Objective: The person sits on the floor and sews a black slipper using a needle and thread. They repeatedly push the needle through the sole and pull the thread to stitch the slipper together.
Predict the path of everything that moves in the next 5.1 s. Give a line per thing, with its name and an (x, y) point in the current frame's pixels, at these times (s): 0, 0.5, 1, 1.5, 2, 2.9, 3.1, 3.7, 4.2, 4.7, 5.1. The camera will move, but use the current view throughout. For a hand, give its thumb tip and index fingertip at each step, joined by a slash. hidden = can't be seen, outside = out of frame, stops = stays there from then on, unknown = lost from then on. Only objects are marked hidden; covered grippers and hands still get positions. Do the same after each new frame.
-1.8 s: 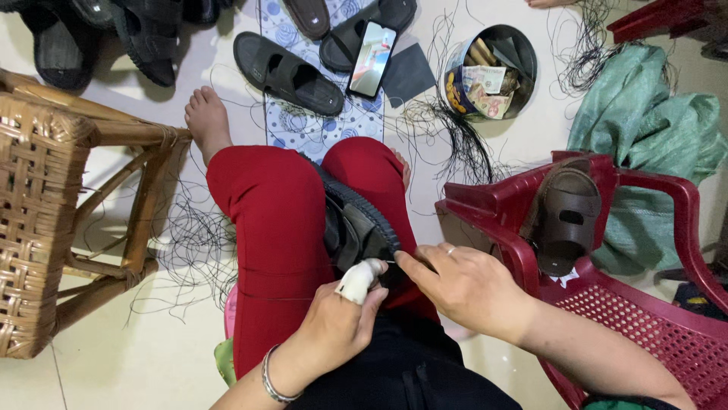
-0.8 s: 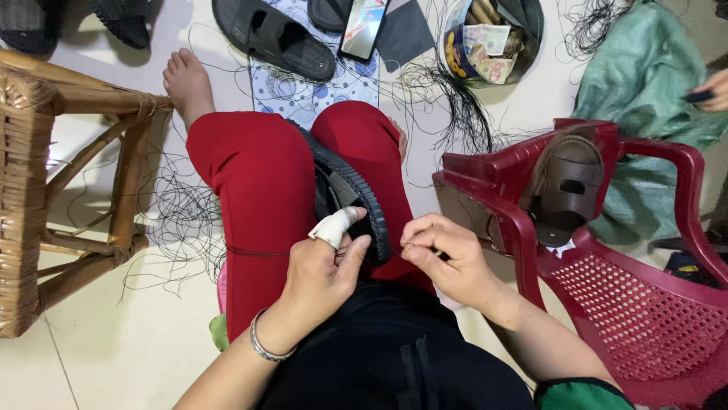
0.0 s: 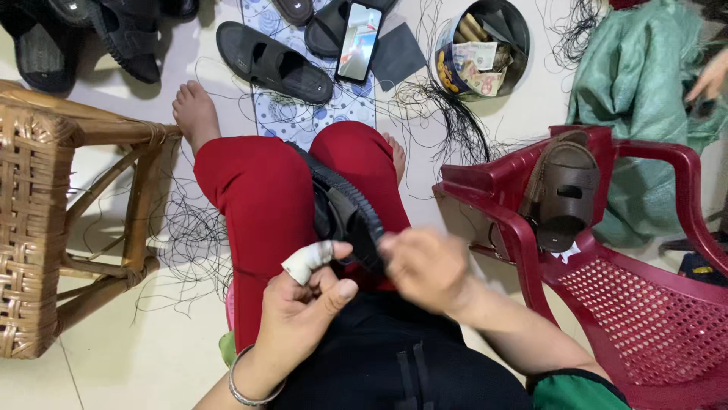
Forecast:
black slipper with ridged sole: (346, 208) (346, 208) (346, 208) (346, 208) (344, 211) (344, 205) (345, 205) (347, 207) (343, 200) (336, 189) (336, 192)
sewing awl with wooden handle: (412, 260) (416, 247) (419, 233) (395, 282) (389, 242) (394, 256) (400, 260) (475, 216) (422, 254) (427, 244) (415, 247)
black sewing thread: (264, 277) (324, 255) (287, 249) (280, 256) (276, 261) (341, 266) (333, 281) (284, 265) (260, 270) stops
left hand: (350, 285)/(344, 248) (266, 291)/(296, 277) (124, 214)/(163, 224) (339, 280)/(346, 276) (165, 261)/(148, 268) (349, 300)/(340, 262) (309, 308)/(310, 298) (172, 254)/(146, 240) (386, 275)/(360, 213) (395, 262)/(368, 206) (388, 265)/(366, 223)
right hand: (401, 249)/(394, 243) (466, 190)/(460, 178) (403, 217)/(408, 257) (380, 289)/(370, 286) (380, 245)/(366, 192) (364, 276)/(370, 213) (372, 269)/(375, 216) (457, 218)/(463, 175) (425, 264)/(397, 251) (433, 299)/(402, 241) (395, 254)/(393, 236)

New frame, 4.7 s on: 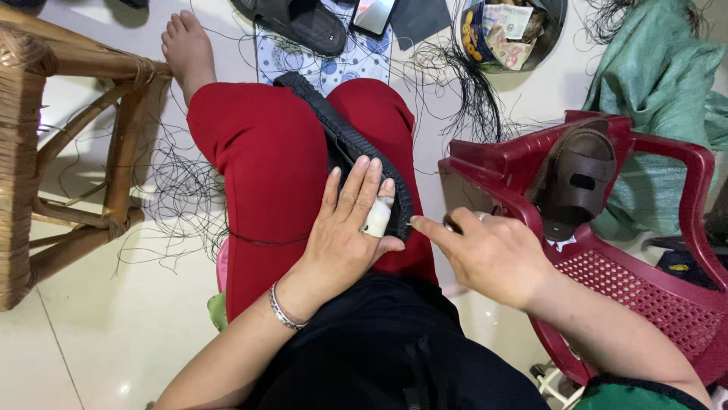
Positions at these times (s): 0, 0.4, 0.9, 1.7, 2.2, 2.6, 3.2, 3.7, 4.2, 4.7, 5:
black slipper with ridged sole: (354, 157) (355, 161) (356, 169) (359, 174) (359, 174) (359, 174) (359, 174) (359, 174) (359, 174) (360, 173) (359, 167)
sewing awl with wooden handle: (446, 225) (436, 230) (423, 231) (445, 269) (622, 146) (449, 245) (439, 270) (609, 195) (440, 241) (442, 241) (442, 229)
black sewing thread: (267, 240) (267, 240) (270, 256) (412, 251) (432, 232) (231, 233) (268, 236) (297, 239) (279, 248) (278, 256) (276, 258)
left hand: (410, 242)/(390, 180) (404, 246)/(388, 200) (383, 234)/(385, 221) (353, 226)/(353, 206) (331, 280)/(309, 291) (142, 193)/(185, 177) (406, 254)/(401, 232) (85, 216)/(34, 220) (388, 291)/(367, 292) (386, 235)/(350, 253) (383, 226)/(352, 250)
right hand: (444, 283)/(420, 221) (414, 235)/(413, 215) (417, 235)/(410, 219) (433, 262)/(440, 285) (612, 133)/(609, 129) (419, 246)/(409, 245) (425, 263)/(413, 273) (637, 153)/(611, 167) (412, 244)/(409, 214) (430, 220)/(419, 241) (431, 205)/(420, 230)

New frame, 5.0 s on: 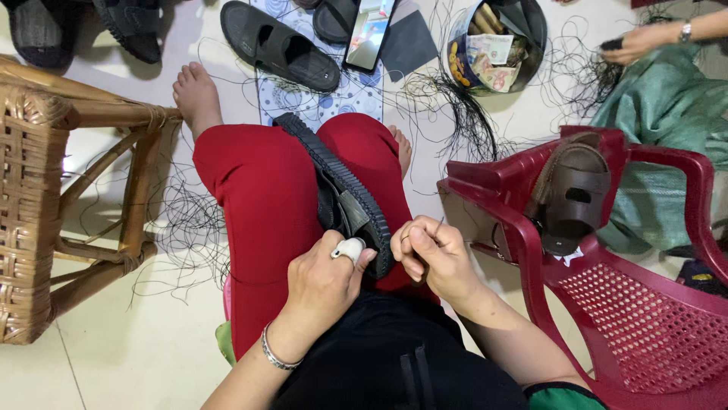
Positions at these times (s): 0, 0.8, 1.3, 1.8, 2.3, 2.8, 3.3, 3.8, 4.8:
black slipper with ridged sole: (346, 196) (343, 203) (344, 201) (344, 185) (340, 178) (342, 190) (347, 195) stops
sewing awl with wooden handle: (425, 251) (450, 256) (439, 254) (440, 247) (415, 241) (406, 248) (479, 244) (512, 278) (457, 251)
black sewing thread: (269, 285) (262, 291) (279, 269) (261, 275) (261, 275) (265, 288) (266, 288) (255, 286) (406, 267)
left hand: (370, 250)/(343, 275) (383, 271)/(376, 256) (104, 277)/(77, 289) (396, 267)/(370, 207) (399, 260)/(366, 201) (390, 294)/(378, 294) (376, 247)/(371, 224) (347, 244)/(343, 226) (340, 246)/(339, 232)
right hand: (413, 228)/(405, 252) (428, 242)/(421, 264) (441, 262)/(413, 235) (443, 279)/(406, 246) (406, 250)/(410, 233) (404, 251)/(395, 236) (471, 258)/(440, 244) (473, 287)/(485, 302) (448, 254)/(435, 253)

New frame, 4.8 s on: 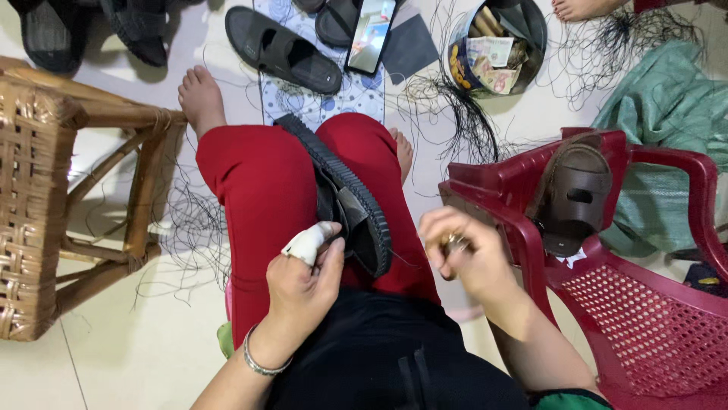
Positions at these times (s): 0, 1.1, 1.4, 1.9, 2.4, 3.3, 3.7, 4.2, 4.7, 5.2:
black slipper with ridged sole: (348, 197) (348, 197) (348, 197) (348, 197) (348, 197) (341, 178) (340, 179) (345, 189) (346, 183) (345, 190)
sewing awl with wooden handle: (454, 244) (605, 164) (427, 243) (432, 225) (457, 220) (434, 235) (410, 235) (403, 237) (456, 230) (439, 260)
black sewing thread: (404, 260) (431, 245) (322, 244) (274, 234) (281, 248) (259, 255) (259, 255) (264, 260) (260, 255) (257, 264)
left hand: (339, 239)/(338, 225) (328, 308)/(331, 304) (246, 277)/(277, 275) (188, 208)/(210, 205) (95, 247)/(107, 265) (396, 249)/(364, 197) (390, 254)/(360, 200) (373, 251)/(371, 253) (371, 244)/(370, 212) (374, 265)/(364, 207)
right hand: (445, 247)/(432, 247) (590, 144)/(588, 139) (408, 243)/(398, 214) (422, 198)/(418, 226) (448, 237)/(436, 193) (433, 292)/(403, 231) (396, 240)/(395, 226) (399, 240)/(389, 226) (438, 243)/(423, 225) (412, 265)/(383, 261)

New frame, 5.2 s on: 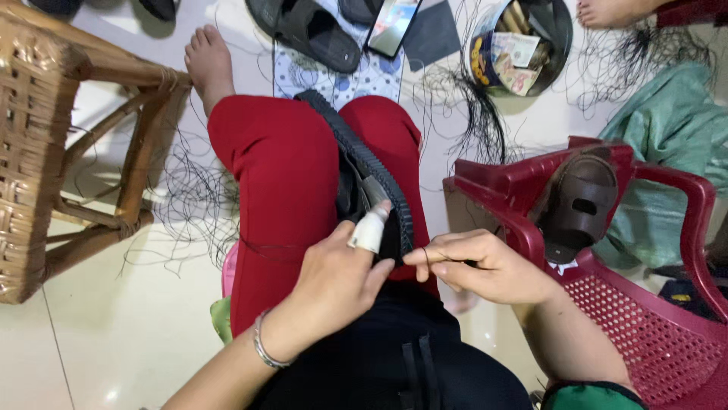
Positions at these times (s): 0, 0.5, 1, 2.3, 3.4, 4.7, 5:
sewing awl with wooden handle: (462, 262) (486, 225) (442, 254) (445, 253) (454, 237) (426, 235) (426, 234)
black sewing thread: (273, 248) (433, 216) (322, 230) (292, 252) (281, 252) (277, 260) (289, 265)
left hand: (389, 259)/(386, 199) (354, 251)/(354, 220) (196, 239)/(255, 232) (151, 271)/(183, 285) (410, 263)/(388, 194) (392, 253)/(388, 239) (406, 289)/(401, 286)
right hand: (433, 264)/(404, 257) (469, 206)/(469, 209) (419, 256)/(409, 223) (421, 235)/(438, 198) (458, 247)/(428, 234) (418, 241)/(422, 231) (431, 234)/(423, 228)

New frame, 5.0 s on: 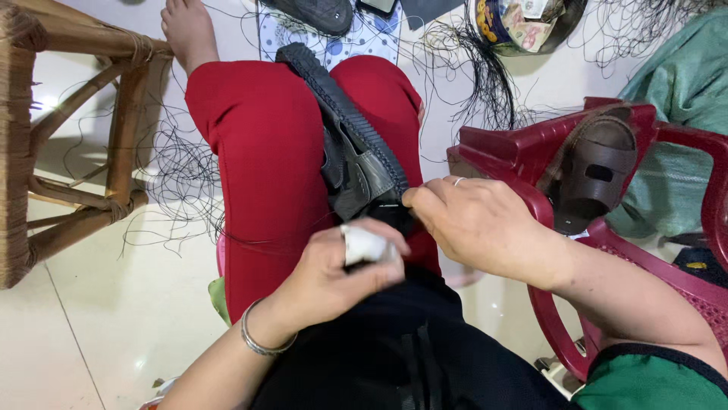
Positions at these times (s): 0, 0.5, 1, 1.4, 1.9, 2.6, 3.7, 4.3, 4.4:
black slipper with ridged sole: (354, 141) (348, 140) (348, 141) (347, 142) (339, 132) (326, 126) (359, 159) stops
sewing awl with wooden handle: (421, 207) (412, 202) (483, 204) (465, 201) (491, 194) (469, 185) (441, 255) (436, 260) (435, 259)
black sewing thread: (267, 244) (251, 237) (258, 234) (243, 241) (260, 236) (268, 234) (375, 245) (380, 254) (376, 257)
left hand: (396, 267)/(392, 264) (370, 228)/(368, 217) (371, 216)/(362, 182) (392, 244)/(357, 173) (417, 226)/(392, 155) (414, 214)/(404, 149) (358, 253)/(352, 250) (359, 259)/(358, 255) (357, 284)/(355, 285)
right hand: (426, 207)/(416, 201) (414, 203)/(411, 195) (501, 220)/(443, 192) (476, 190)/(447, 162) (477, 172)/(467, 176) (471, 136)/(473, 142) (405, 251)/(405, 232) (401, 259)/(399, 251) (401, 261)/(397, 253)

